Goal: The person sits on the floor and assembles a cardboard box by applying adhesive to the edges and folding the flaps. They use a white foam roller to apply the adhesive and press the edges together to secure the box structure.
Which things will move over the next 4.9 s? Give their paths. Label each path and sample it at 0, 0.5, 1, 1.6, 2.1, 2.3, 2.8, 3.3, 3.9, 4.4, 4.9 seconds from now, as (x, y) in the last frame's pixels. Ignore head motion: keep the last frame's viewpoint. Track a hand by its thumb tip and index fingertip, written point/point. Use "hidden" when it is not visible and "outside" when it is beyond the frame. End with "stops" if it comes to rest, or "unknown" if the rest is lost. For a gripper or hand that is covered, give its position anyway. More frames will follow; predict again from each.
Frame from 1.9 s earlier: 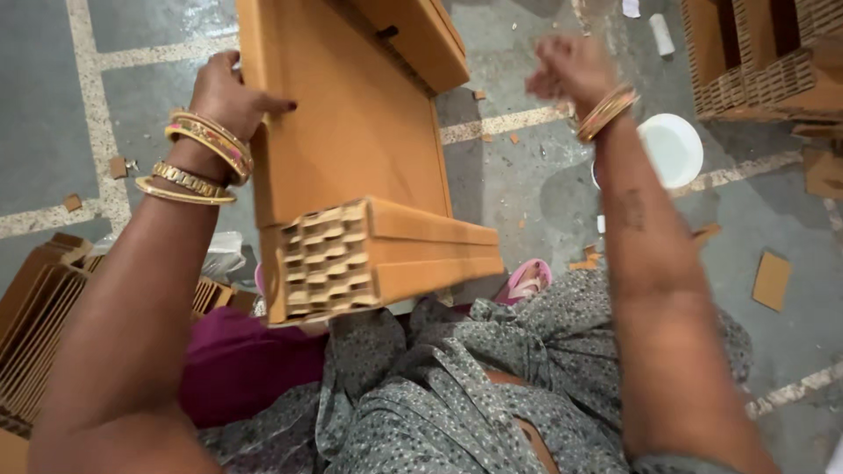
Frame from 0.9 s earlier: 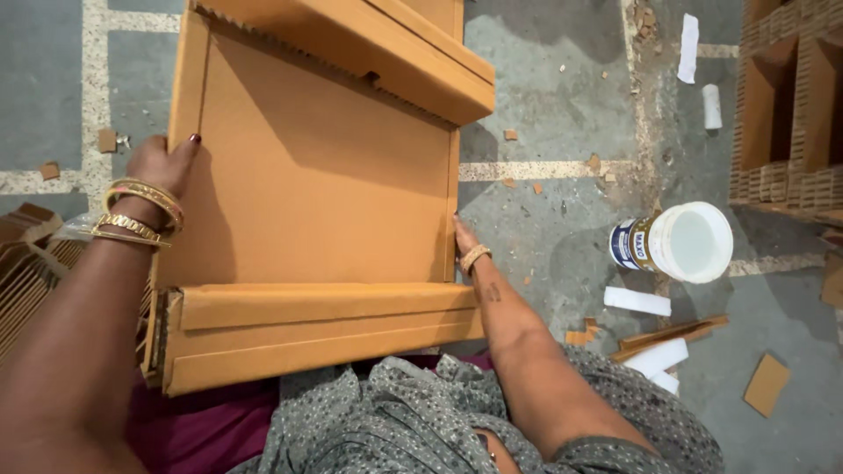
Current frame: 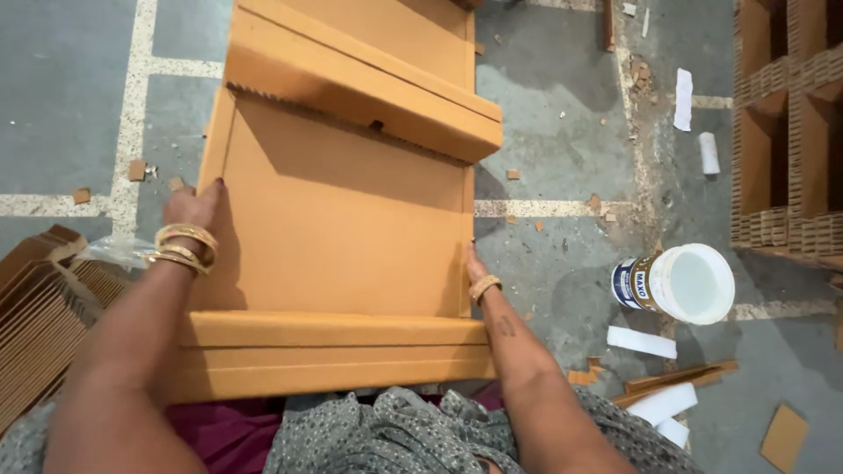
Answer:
large cardboard pallet with runners: (356, 178) (374, 160) (377, 160) (383, 162) (388, 164) (385, 168) (406, 169) stops
folded cardboard corner strip: hidden hidden hidden hidden hidden hidden hidden hidden hidden (206, 248) (542, 221)
left hand: (218, 185)/(203, 204) (257, 185)/(251, 201) (264, 191)/(253, 203) (274, 192)/(266, 200) (282, 193)/(273, 199) (284, 193)/(273, 192) (33, 170)/(11, 143) (65, 447)/(20, 450) (138, 396)/(130, 394) (169, 264)/(158, 261) (503, 237)/(499, 223)
right hand: (470, 234)/(446, 247) (489, 221)/(473, 247) (492, 207)/(488, 231) (485, 205)/(490, 236) (482, 207)/(491, 233) (477, 220)/(488, 238) (485, 215)/(478, 212) (446, 238)/(452, 239) (478, 242)/(486, 251) (478, 238)/(476, 235) (577, 212)/(548, 196)

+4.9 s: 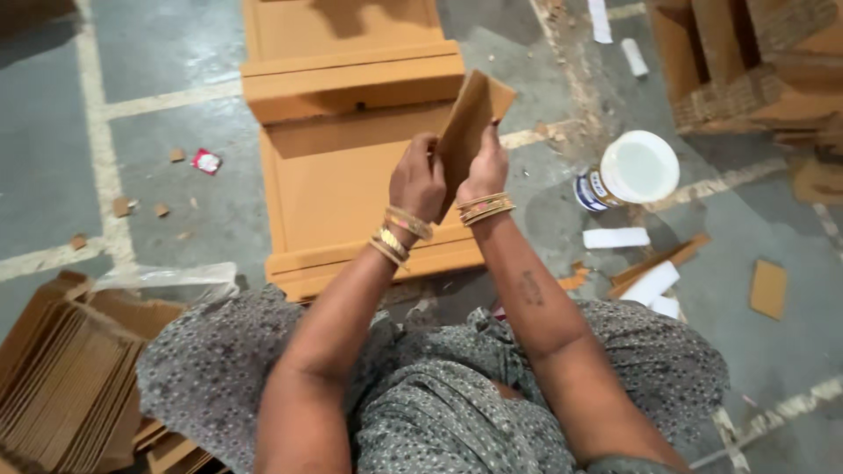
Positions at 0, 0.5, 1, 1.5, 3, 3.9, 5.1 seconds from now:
folded cardboard corner strip: (468, 132) (463, 154) (440, 174) (447, 166) (434, 172) (425, 187) (545, 228)
folded cardboard corner strip: hidden hidden hidden hidden hidden (441, 164) (529, 226)
left hand: (437, 149)/(432, 139) (467, 149)/(460, 141) (442, 153)/(448, 147) (431, 156)/(415, 176) (439, 163)/(433, 136) (430, 183)/(407, 172) (496, 266)/(493, 252)
right hand: (496, 119)/(472, 115) (475, 153)/(447, 156) (461, 153)/(442, 152) (479, 147)/(446, 155) (442, 189)/(443, 150) (427, 201)/(436, 184) (556, 233)/(562, 224)

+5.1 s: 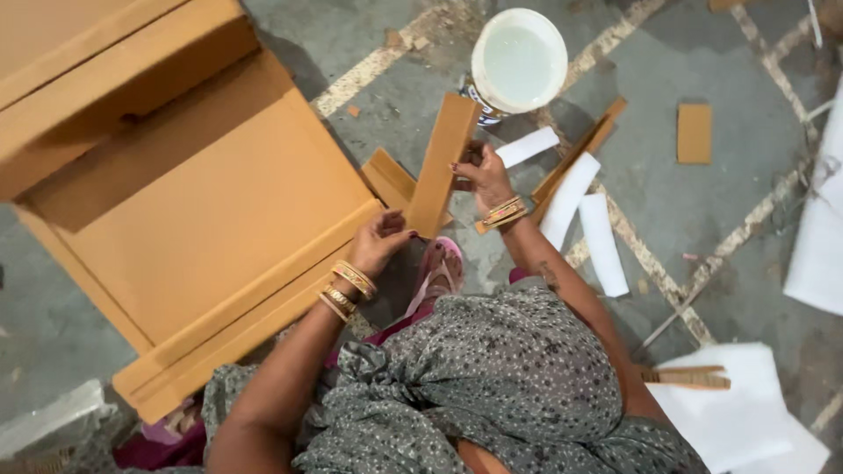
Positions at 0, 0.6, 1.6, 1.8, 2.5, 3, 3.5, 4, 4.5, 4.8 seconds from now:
folded cardboard corner strip: (443, 165) (389, 187) (393, 172) (392, 167) (419, 159) (419, 153) (419, 140) (408, 133) (425, 117) (415, 131)
white foam strip: (526, 147) (526, 147) (518, 138) (522, 135) (530, 39) (545, 59) (508, 70) (475, 80) (460, 94) (473, 85)
left hand: (406, 234)/(399, 217) (346, 222)/(350, 215) (361, 209)/(358, 199) (360, 201)/(362, 191) (381, 179)/(390, 178) (392, 174)/(401, 168) (391, 168)/(394, 168) (399, 169)/(397, 166) (404, 172)/(402, 168) (402, 173)/(401, 161)
right hand: (455, 166)/(462, 147) (519, 146)/(527, 143) (518, 131)/(528, 137) (517, 133)/(525, 138) (512, 66)/(533, 47) (555, 70)/(548, 75) (517, 80)/(517, 78) (480, 102)/(491, 84) (438, 150)/(451, 117) (455, 131)/(467, 107)

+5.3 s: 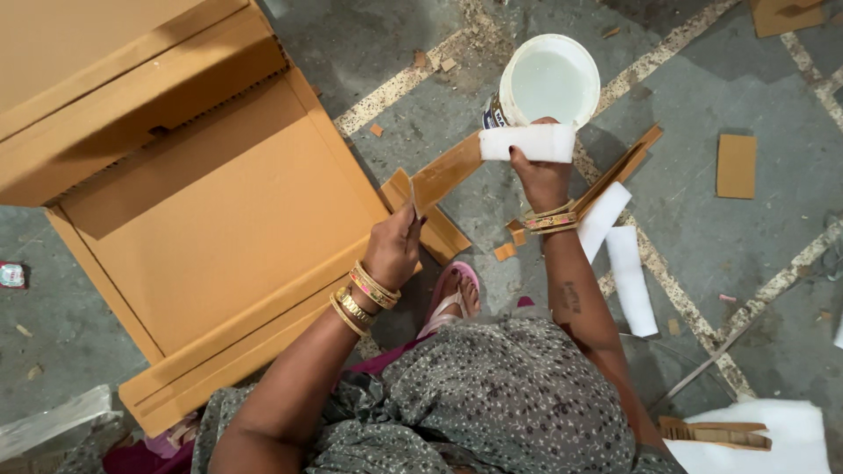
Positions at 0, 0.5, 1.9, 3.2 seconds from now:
folded cardboard corner strip: (448, 171) (433, 180) (419, 168) (368, 190)
white foam strip: (527, 144) (498, 166) (490, 173) (431, 205)
left hand: (419, 218)/(420, 202) (420, 219)/(419, 194) (394, 195)/(399, 177) (352, 195)/(371, 186)
right hand: (511, 150)/(531, 125) (483, 173)/(498, 148) (484, 173)/(505, 157) (417, 217)/(424, 184)

